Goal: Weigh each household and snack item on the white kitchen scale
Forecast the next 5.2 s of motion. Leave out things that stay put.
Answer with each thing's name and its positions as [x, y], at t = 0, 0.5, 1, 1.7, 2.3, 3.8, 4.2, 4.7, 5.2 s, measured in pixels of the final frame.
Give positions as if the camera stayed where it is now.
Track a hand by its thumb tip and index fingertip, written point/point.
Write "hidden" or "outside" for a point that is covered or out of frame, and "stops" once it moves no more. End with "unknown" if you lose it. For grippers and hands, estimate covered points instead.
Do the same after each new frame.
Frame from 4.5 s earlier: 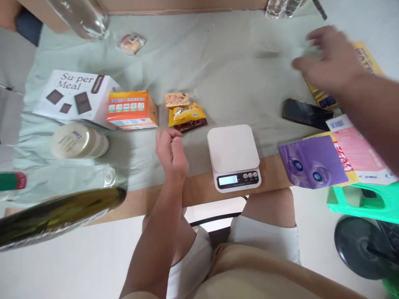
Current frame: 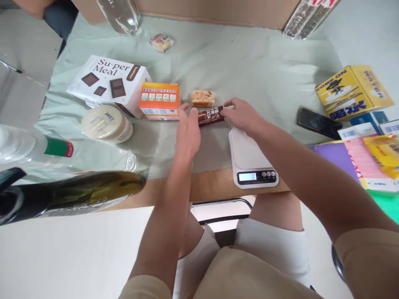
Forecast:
brown chocolate bar: [211, 115] [211, 117] [271, 135] [258, 141] [277, 144] [361, 149] hidden hidden hidden
clear-wrapped rectangular pastry: [203, 98] [203, 98] [203, 98] [203, 98] [203, 98] [203, 98] [203, 98] [228, 88] [258, 146]
left hand: [191, 108]/[191, 104] [189, 106]/[192, 103] [188, 108]/[202, 102] [227, 130]/[224, 136] [220, 127]/[220, 134] [222, 132]/[220, 141] [179, 111]/[200, 132] [192, 111]/[202, 133] [222, 124]/[222, 145]

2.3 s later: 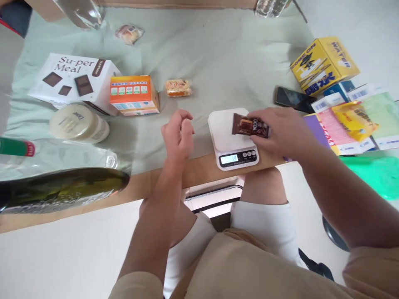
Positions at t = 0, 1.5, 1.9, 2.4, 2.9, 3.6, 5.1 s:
brown chocolate bar: [251, 126] [327, 121] hidden hidden hidden [325, 131] [325, 131]
clear-wrapped rectangular pastry: [178, 88] [178, 88] [178, 88] [197, 77] [231, 131] [235, 131] hidden
left hand: [184, 114]/[192, 123] [186, 118]/[194, 129] [143, 103]/[172, 123] [159, 102]/[175, 124] [189, 111]/[198, 134] [217, 122]/[199, 139] [204, 115]/[191, 138]
right hand: [253, 137]/[246, 122] [330, 132]/[319, 138] [198, 100]/[190, 78] [201, 92]/[194, 75] [236, 141]/[224, 121] [261, 152]/[267, 131] unknown

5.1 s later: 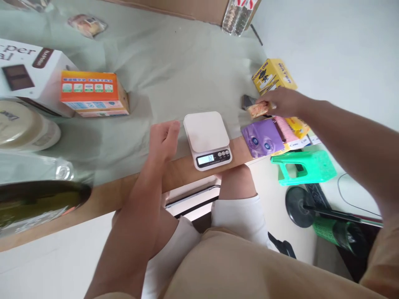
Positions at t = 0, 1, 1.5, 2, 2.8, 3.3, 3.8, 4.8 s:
orange box: [94, 93] [94, 99] [147, 116] [159, 100] [213, 125] stops
left hand: [179, 118]/[167, 141] [128, 101]/[134, 134] [80, 113]/[98, 124] unknown

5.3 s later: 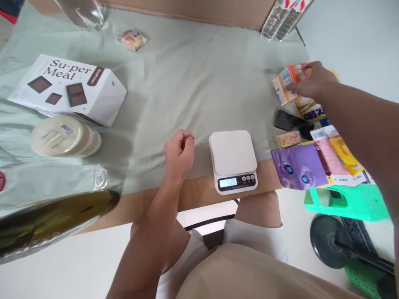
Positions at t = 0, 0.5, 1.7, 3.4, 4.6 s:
orange box: [271, 114] [291, 89] stops
cream Dove jar: [65, 137] [65, 137] [123, 143] [249, 148] [247, 149]
left hand: [191, 140]/[194, 144] [183, 136]/[186, 142] [103, 186]/[149, 179] [213, 151]/[219, 143] [193, 146]/[200, 150]

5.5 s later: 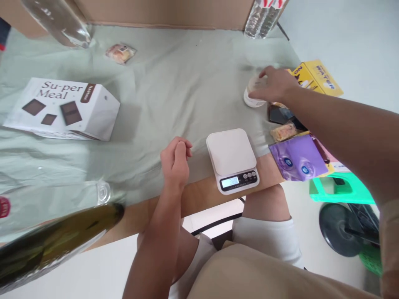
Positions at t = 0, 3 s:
left hand: [183, 137]/[192, 151] [163, 156]/[155, 157]
right hand: [251, 98]/[257, 82] [296, 192]/[284, 178]

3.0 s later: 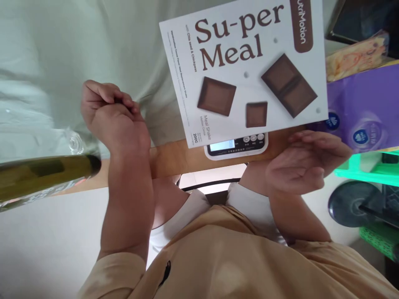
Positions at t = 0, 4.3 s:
right hand: [317, 171]/[306, 148] [185, 178]/[221, 79]

